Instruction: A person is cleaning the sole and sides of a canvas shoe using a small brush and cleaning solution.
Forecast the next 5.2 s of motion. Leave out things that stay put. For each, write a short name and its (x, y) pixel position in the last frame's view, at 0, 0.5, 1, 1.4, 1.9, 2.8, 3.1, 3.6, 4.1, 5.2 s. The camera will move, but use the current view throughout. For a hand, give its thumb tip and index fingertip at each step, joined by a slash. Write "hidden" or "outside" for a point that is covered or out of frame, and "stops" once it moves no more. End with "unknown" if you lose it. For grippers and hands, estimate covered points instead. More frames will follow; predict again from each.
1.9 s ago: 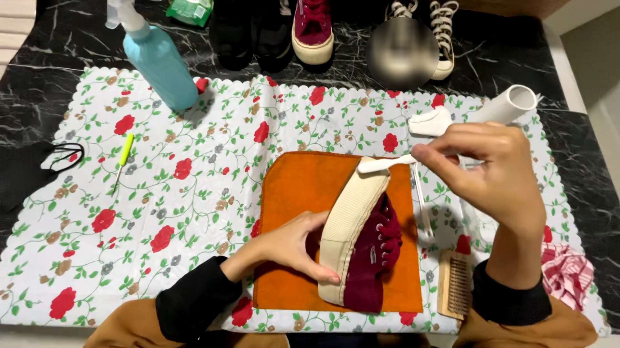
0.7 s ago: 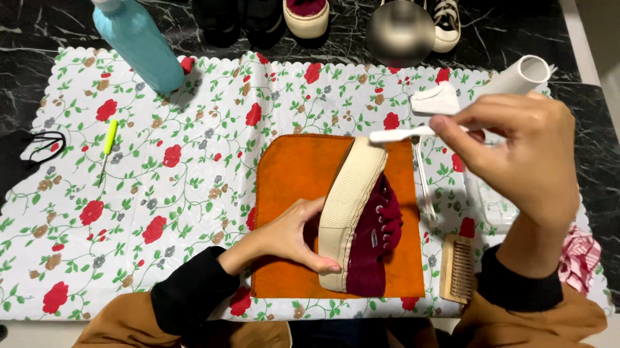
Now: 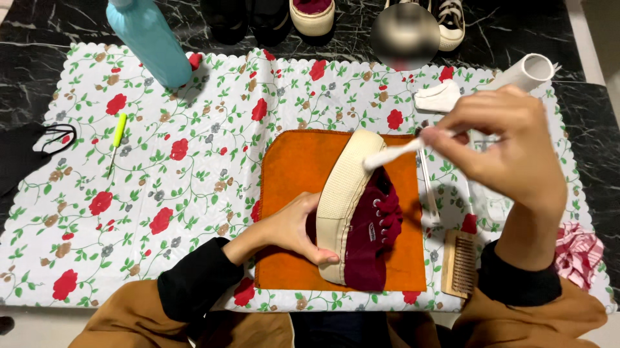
maroon canvas shoe with cream sole: (356, 213) (356, 211) (357, 210) (355, 215) (322, 172) (341, 183) (337, 184) (339, 189) (341, 193) (345, 199)
white toothbrush: (413, 146) (419, 125) (407, 114) (402, 126) (556, 156) (487, 241) (398, 248) (405, 250) (403, 253) (413, 237)
left hand: (337, 257)/(349, 215) (335, 255)/(347, 218) (336, 256)/(350, 219) (334, 255)/(348, 217) (337, 225)/(331, 164) (327, 191)/(317, 159) (331, 189)/(314, 163) (327, 189)/(317, 168) (326, 194)/(321, 174) (322, 188)/(322, 184)
right hand: (424, 123)/(433, 137) (418, 108)/(434, 126) (413, 112)/(419, 126) (412, 108)/(424, 132) (585, 155)/(585, 153) (499, 228)/(495, 228) (404, 245)/(412, 244) (418, 243)/(416, 251) (414, 247)/(412, 256) (424, 236)/(419, 239)

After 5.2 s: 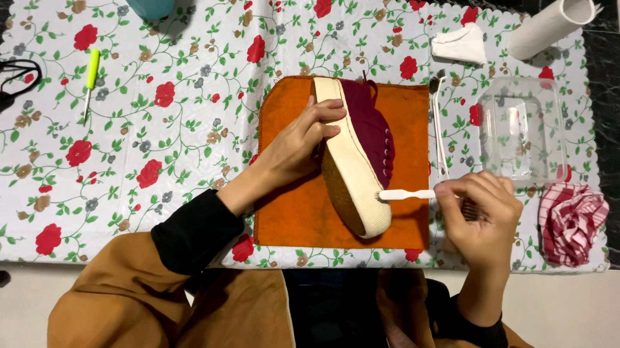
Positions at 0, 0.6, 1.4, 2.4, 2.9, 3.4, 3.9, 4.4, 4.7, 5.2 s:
maroon canvas shoe with cream sole: (356, 153) (356, 154) (367, 170) (333, 175) (329, 175) (326, 177) (328, 176) (320, 172) (320, 169) (320, 166)
white toothbrush: (426, 194) (481, 194) (418, 167) (463, 175) (576, 177) (562, 173) (430, 201) (436, 173) (421, 187) (427, 186)
left hand: (330, 141)/(332, 135) (341, 148)/(335, 131) (343, 155)/(345, 158) (320, 186)/(309, 152) (316, 196)/(303, 161) (309, 198)/(303, 171) (313, 192)/(296, 171) (311, 189)/(292, 165) (319, 176)/(291, 170) (309, 175)/(290, 169)
right hand: (439, 194)/(433, 197) (458, 210)/(449, 203) (367, 265)/(381, 195) (421, 233)/(440, 200) (593, 170)/(595, 187) (574, 165)/(590, 189) (454, 197)/(451, 199) (448, 175)/(451, 179) (436, 181)/(443, 195) (436, 181)/(443, 196)

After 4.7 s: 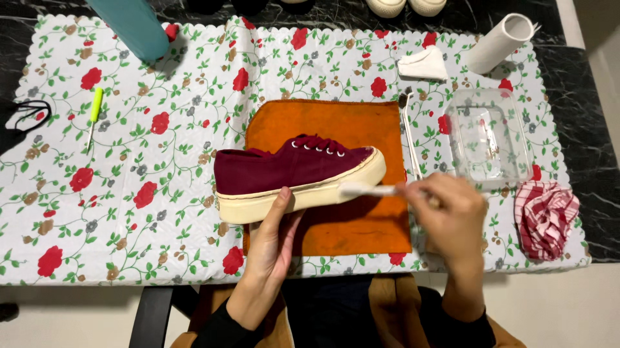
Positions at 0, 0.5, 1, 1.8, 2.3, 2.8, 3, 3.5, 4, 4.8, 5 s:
maroon canvas shoe with cream sole: (296, 180) (295, 177) (295, 179) (294, 180) (295, 181) (294, 182) (294, 183) (295, 184) (294, 175) (302, 109) (296, 111)
white toothbrush: (389, 190) (395, 190) (397, 192) (380, 201) (401, 188) (409, 182) (392, 198) (403, 190) (408, 172) (401, 143) (399, 136)
left hand: (292, 185)/(272, 184) (283, 184)/(271, 183) (285, 185)/(270, 185) (283, 184)/(265, 185) (283, 186)/(268, 186) (282, 192)/(266, 193) (280, 199)/(259, 182) (282, 201)/(264, 182) (278, 178)/(269, 180) (283, 101)/(276, 110) (276, 104)/(270, 111)
right hand: (401, 184)/(409, 197) (402, 184)/(411, 198) (399, 192)/(407, 204) (387, 195)/(399, 208) (412, 182)/(418, 198) (412, 185)/(418, 200) (400, 199)/(402, 206) (421, 183)/(421, 189) (412, 170)/(420, 184) (408, 136)/(409, 153) (411, 128)/(411, 146)

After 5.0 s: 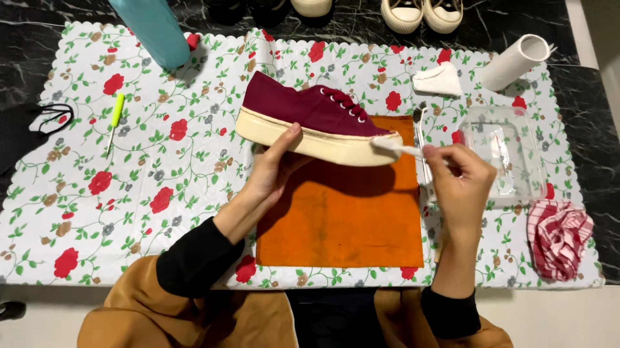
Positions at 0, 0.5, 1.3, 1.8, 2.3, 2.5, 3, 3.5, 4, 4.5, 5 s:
maroon canvas shoe with cream sole: (314, 123) (307, 124) (306, 128) (312, 132) (311, 152) (314, 153) (306, 158) (317, 145) (316, 145) (321, 147) (321, 148)
white toothbrush: (415, 151) (397, 163) (398, 177) (413, 175) (537, 185) (548, 200) (540, 191) (415, 198) (426, 202) (393, 196) (408, 204)
left hand: (296, 117)/(286, 122) (294, 119)/(278, 122) (288, 129)/(281, 113) (292, 134)/(290, 119) (286, 136)/(296, 121) (288, 138)/(307, 127) (278, 141)/(293, 128) (289, 140)/(296, 125) (297, 135)/(288, 130) (307, 141)/(293, 131) (302, 146)/(303, 129)
right hand: (427, 144)/(426, 162) (397, 160)/(406, 173) (414, 171)/(415, 174) (427, 167)/(434, 175) (560, 181)/(561, 211) (569, 192)/(583, 214) (545, 185)/(569, 203) (447, 199)/(439, 202) (435, 207)/(433, 219) (410, 197)/(411, 210) (427, 206)/(423, 212)

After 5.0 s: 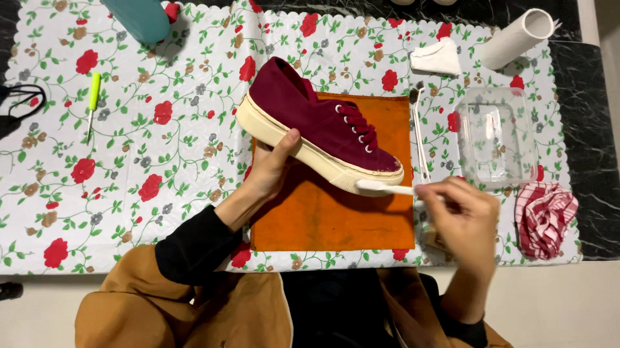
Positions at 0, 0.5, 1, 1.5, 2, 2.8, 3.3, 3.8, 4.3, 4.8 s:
white toothbrush: (403, 190) (437, 183) (429, 185) (429, 181) (396, 188) (414, 183) (418, 183) (417, 182) (408, 179) (420, 179)
left hand: (296, 132)/(296, 112) (291, 117)/(285, 112) (285, 115)/(286, 111) (280, 112)/(283, 108) (287, 109)/(276, 106) (285, 108)/(275, 106) (283, 118)/(283, 101) (280, 119)/(282, 103) (283, 106)/(279, 108) (281, 108)/(283, 112)
right hand: (422, 192)/(418, 198) (442, 177)/(438, 190) (436, 174)/(434, 192) (431, 176)/(430, 190) (418, 184)/(418, 190) (423, 181)/(423, 188) (435, 176)/(431, 176) (427, 178)/(425, 178) (426, 170)/(423, 177) (427, 174)/(427, 182)

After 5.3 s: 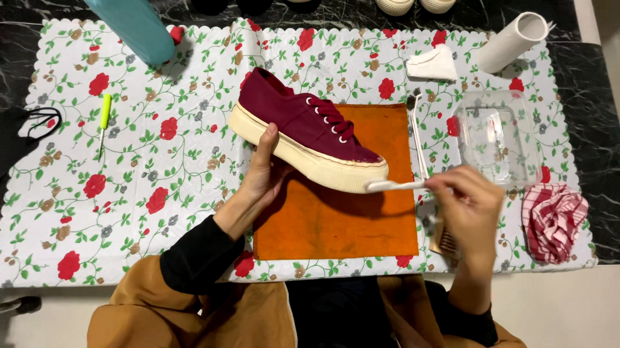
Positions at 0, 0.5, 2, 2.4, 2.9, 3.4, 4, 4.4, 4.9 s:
maroon canvas shoe with cream sole: (304, 135) (302, 133) (304, 137) (305, 140) (305, 143) stops
white toothbrush: (415, 185) (413, 178) (374, 181) (376, 184) (382, 179) (387, 185) (558, 177) (537, 173) (378, 199)
left hand: (274, 128)/(283, 118) (276, 119)/(274, 119) (291, 125)/(278, 124) (303, 137)/(277, 123) (308, 147)/(297, 134) (309, 149)/(298, 130) (308, 154)/(290, 133) (307, 157)/(291, 133) (318, 159)/(288, 138)
right hand: (432, 175)/(430, 176) (424, 180)/(426, 188) (390, 181)/(392, 191) (395, 176)/(403, 183) (388, 174)/(411, 177) (395, 189)/(406, 185) (573, 172)/(589, 179) (543, 167)/(559, 184) (392, 201)/(398, 203)

